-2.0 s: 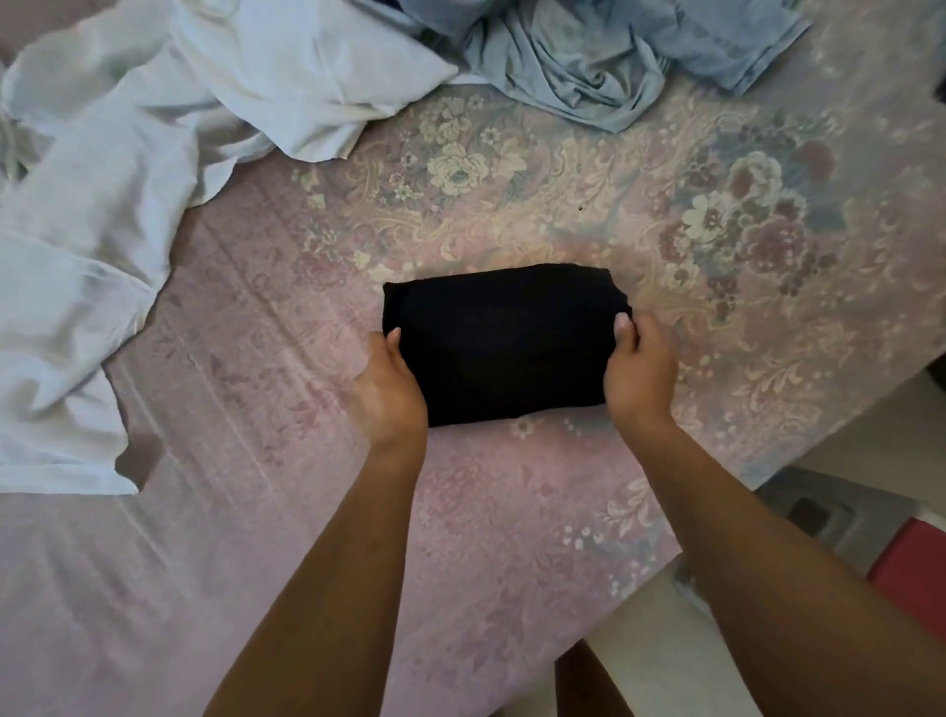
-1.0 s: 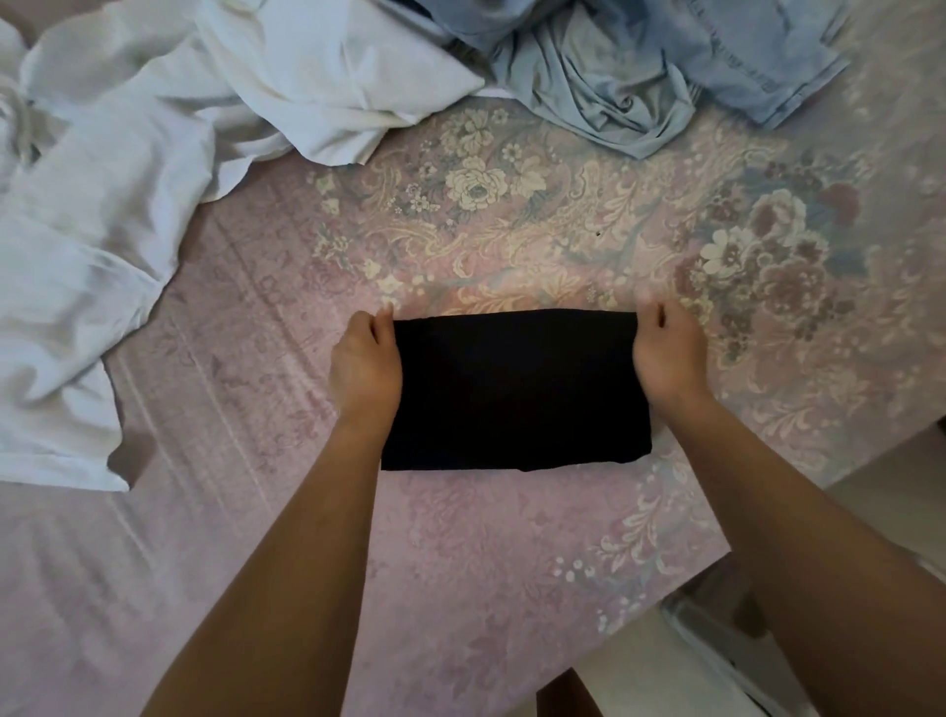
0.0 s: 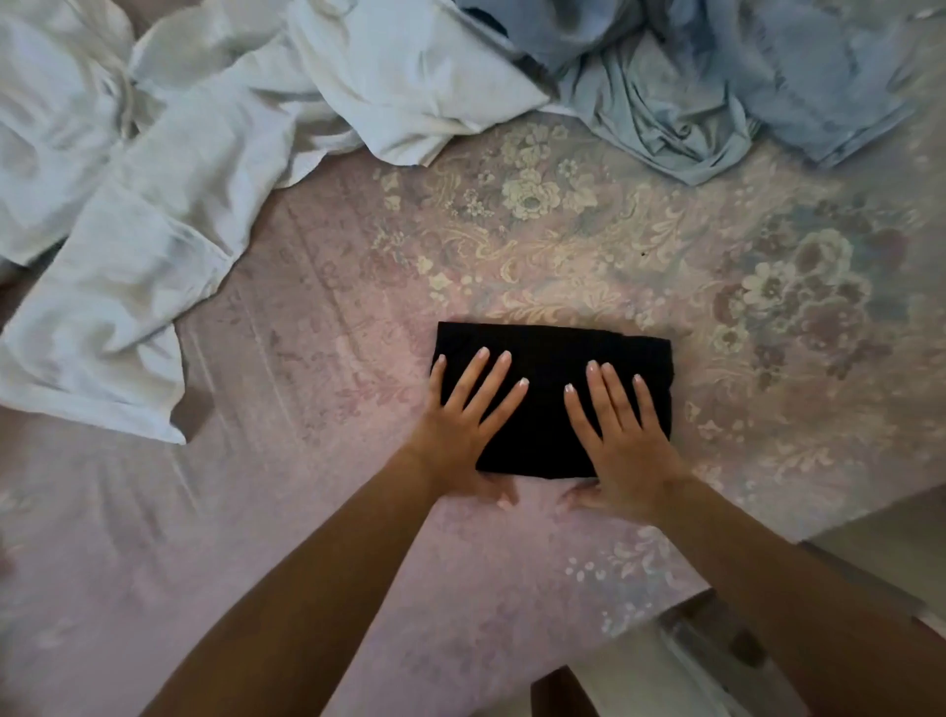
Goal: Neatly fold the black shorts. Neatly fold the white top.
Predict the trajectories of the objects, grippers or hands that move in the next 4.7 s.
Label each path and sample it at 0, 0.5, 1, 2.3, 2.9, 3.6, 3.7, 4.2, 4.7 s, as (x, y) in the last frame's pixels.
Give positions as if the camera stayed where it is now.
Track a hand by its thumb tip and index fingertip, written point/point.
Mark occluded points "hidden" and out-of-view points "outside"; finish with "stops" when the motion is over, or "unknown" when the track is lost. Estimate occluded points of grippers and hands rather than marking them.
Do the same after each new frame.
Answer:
black shorts: (550, 401) (543, 393) (325, 523) (244, 585) (140, 642) stops
white V-neck top: (414, 77) (414, 77) (414, 77) (414, 77) (414, 77) (429, 63) (425, 72) (415, 223) (32, 34)
left hand: (514, 483)/(507, 379) (449, 440)/(502, 389) (112, 690)/(150, 623) outside/(122, 705) (313, 418)/(301, 378) (306, 380)/(302, 333) (303, 378)/(297, 330) (322, 396)/(297, 344) unknown
right hand: (557, 491)/(578, 385) (567, 442)/(547, 390) (274, 658)/(195, 592) (135, 582)/(63, 580) (377, 338)/(354, 297) (380, 134)/(380, 119) (386, 167)/(383, 156) (388, 383)/(374, 383) unknown

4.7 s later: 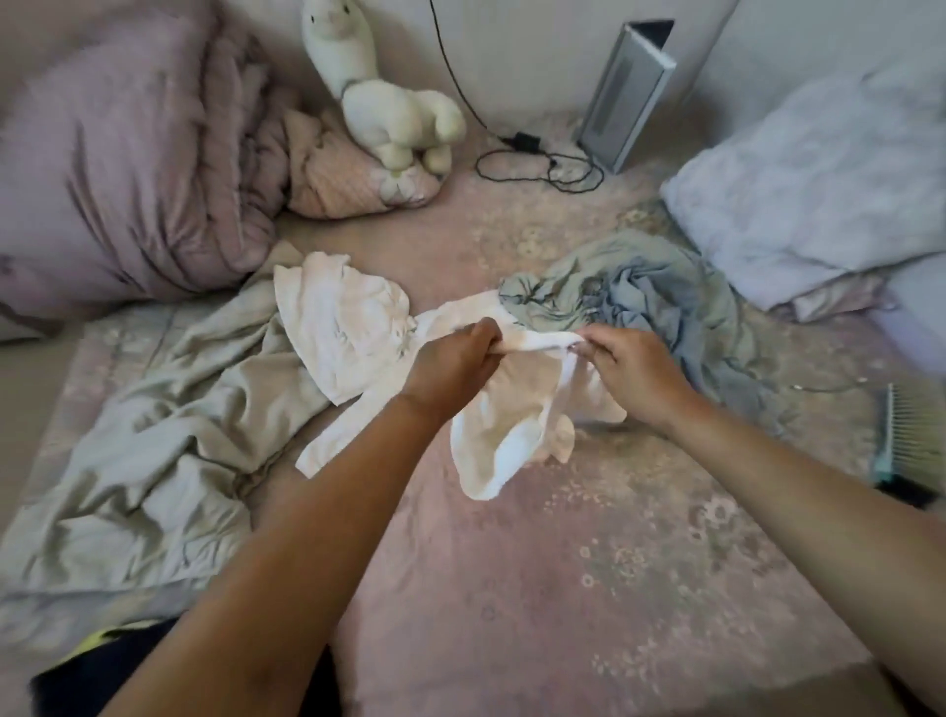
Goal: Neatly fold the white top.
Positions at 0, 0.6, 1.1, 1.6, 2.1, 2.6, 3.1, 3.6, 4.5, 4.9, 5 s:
white V-neck top: (525, 402) (548, 233) (570, 185) (542, 226) (532, 205) (500, 147) outside hidden hidden hidden hidden
left hand: (498, 344)/(485, 337) (327, 48)/(275, 42) unknown
right hand: (579, 338)/(571, 337) outside outside unknown

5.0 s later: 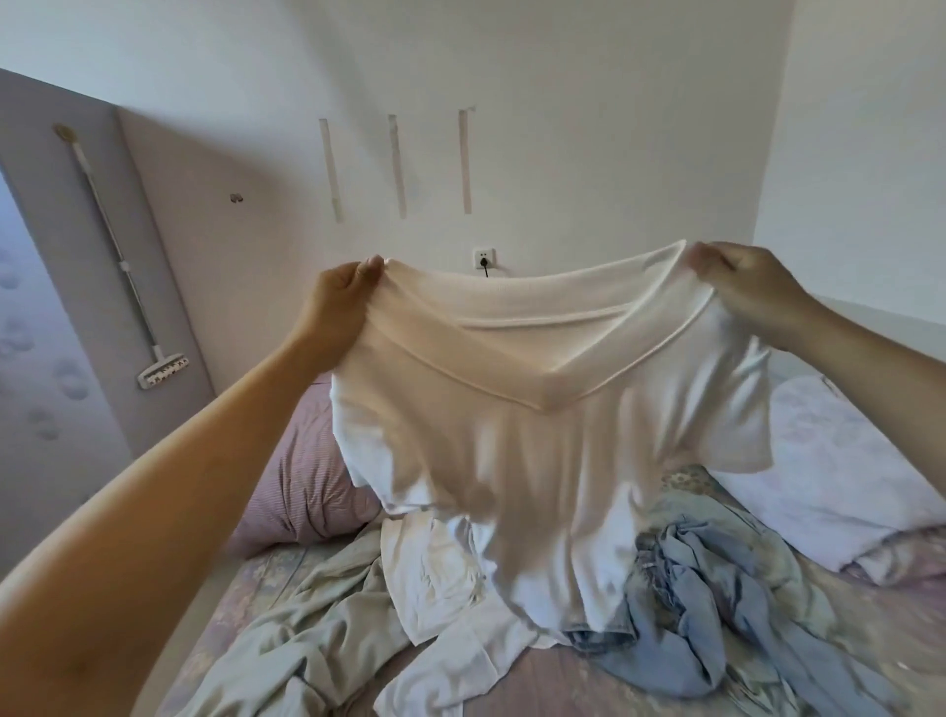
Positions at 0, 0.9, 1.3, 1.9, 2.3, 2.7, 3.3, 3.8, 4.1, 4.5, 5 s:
white V-neck top: (550, 444) (547, 699) outside outside outside outside outside outside stops
left hand: (377, 258)/(365, 291) (452, 565)/(442, 609) (480, 692)/outside (478, 634)/(468, 646) outside/(498, 713) outside outside outside outside outside outside
right hand: (688, 243)/(682, 273) (650, 579)/(657, 594) (669, 691)/(668, 708) (593, 623)/(604, 630) outside/(608, 700) outside outside outside outside outside outside

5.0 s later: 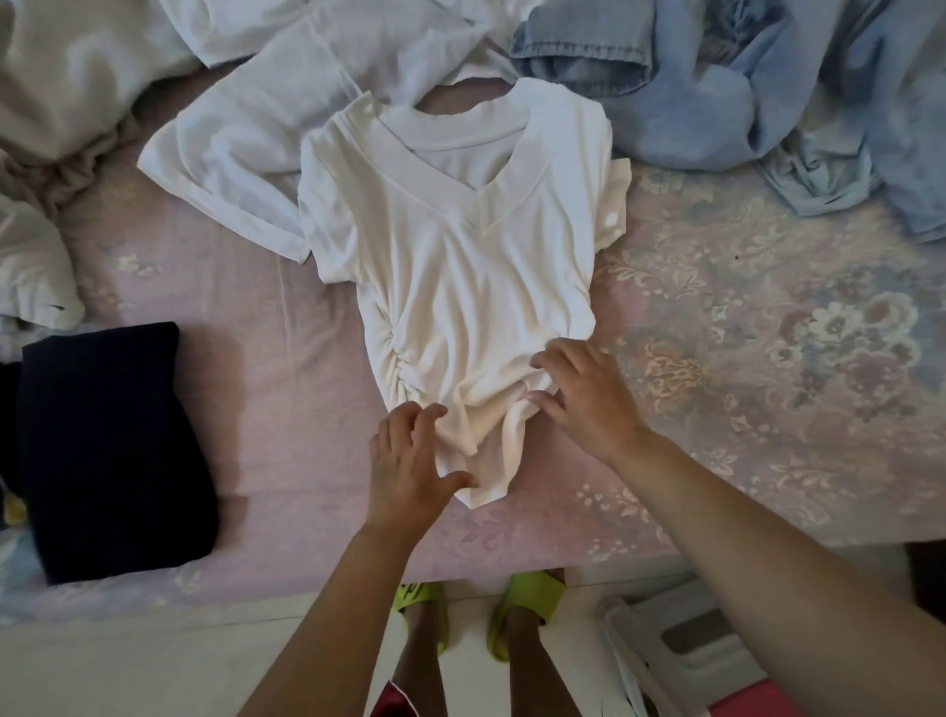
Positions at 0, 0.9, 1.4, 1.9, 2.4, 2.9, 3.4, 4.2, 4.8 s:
white V-neck top: (473, 288) (474, 277) (476, 294) (480, 302) (482, 303) (480, 302) (481, 304) (484, 308) (484, 311)
left hand: (466, 476)/(436, 413) (457, 373)/(399, 384) (335, 470)/(337, 450) (364, 484)/(370, 458) (358, 493)/(389, 479) (401, 479)/(391, 487) (396, 507)/(398, 507) (390, 462)/(389, 471) (412, 482)/(405, 486)
right hand: (534, 401)/(539, 372) (483, 360)/(539, 342) (640, 395)/(635, 382) (663, 447)/(644, 427) (641, 443)/(628, 444) (596, 448)/(598, 457) (581, 457)/(580, 473) (594, 431)/(596, 435) (617, 426)/(626, 437)

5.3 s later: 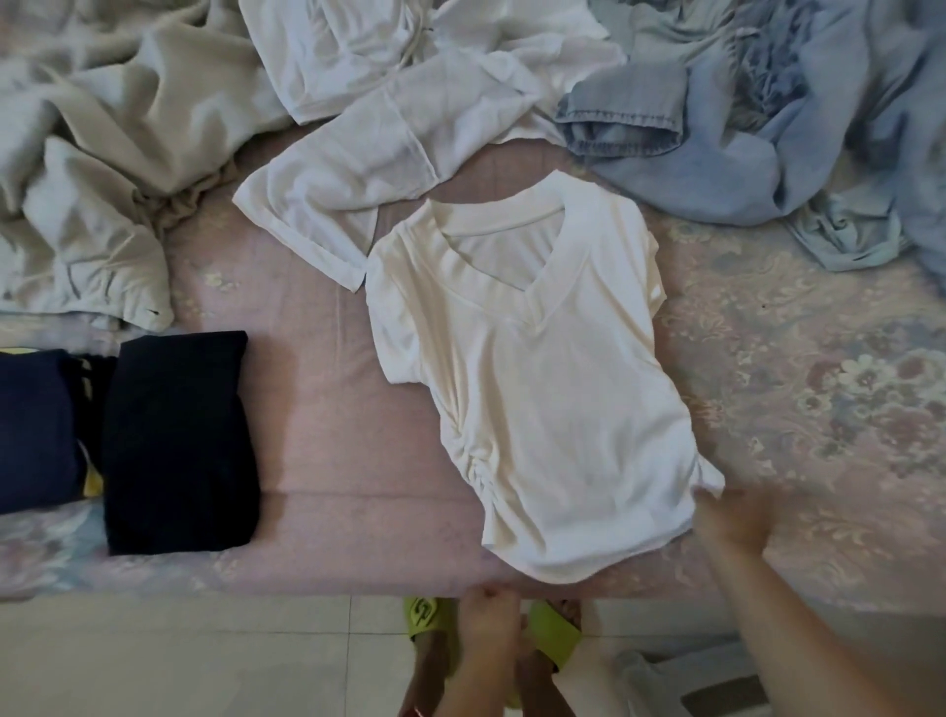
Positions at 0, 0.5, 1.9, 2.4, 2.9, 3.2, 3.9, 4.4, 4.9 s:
white V-neck top: (544, 377) (547, 367) (534, 362) (549, 356) (545, 364) (525, 363) (552, 374) (568, 346) (534, 368)
left hand: (508, 584)/(510, 582) (386, 313)/(375, 289) (384, 247)/(386, 252) (404, 266)/(391, 266) (398, 271)/(382, 276) (453, 294)/(460, 267) (560, 358)/(567, 318) (547, 236)/(556, 248) (587, 262)/(559, 266)
right hand: (706, 490)/(728, 497) (437, 493)/(474, 423) (462, 445)/(481, 427) (463, 353)/(463, 362) (455, 425)/(461, 435) (524, 387)/(530, 388) (640, 283)/(651, 291) (643, 246)/(641, 236) (613, 371)/(633, 337)

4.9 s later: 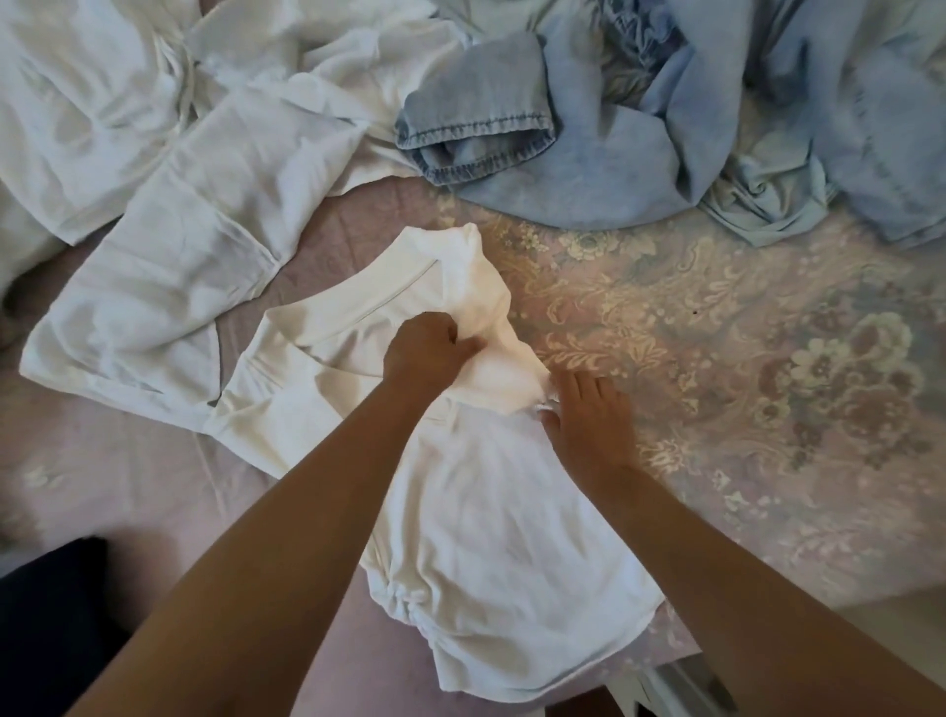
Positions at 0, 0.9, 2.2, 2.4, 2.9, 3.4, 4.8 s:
white V-neck top: (458, 466) (468, 451) (464, 462) (464, 464) (392, 432) (385, 379) (442, 344)
left hand: (483, 326)/(450, 344) (468, 228)/(458, 247) outside/(472, 631) (464, 709)/(464, 630) (308, 501)/(311, 502) (229, 406)/(238, 412) (422, 226)/(422, 234)
right hand: (550, 434)/(561, 390) (583, 378)/(587, 382) (653, 535)/(675, 542) (664, 527)/(639, 517) (568, 377)/(553, 381) (470, 246)/(479, 263) (507, 338)/(501, 335)

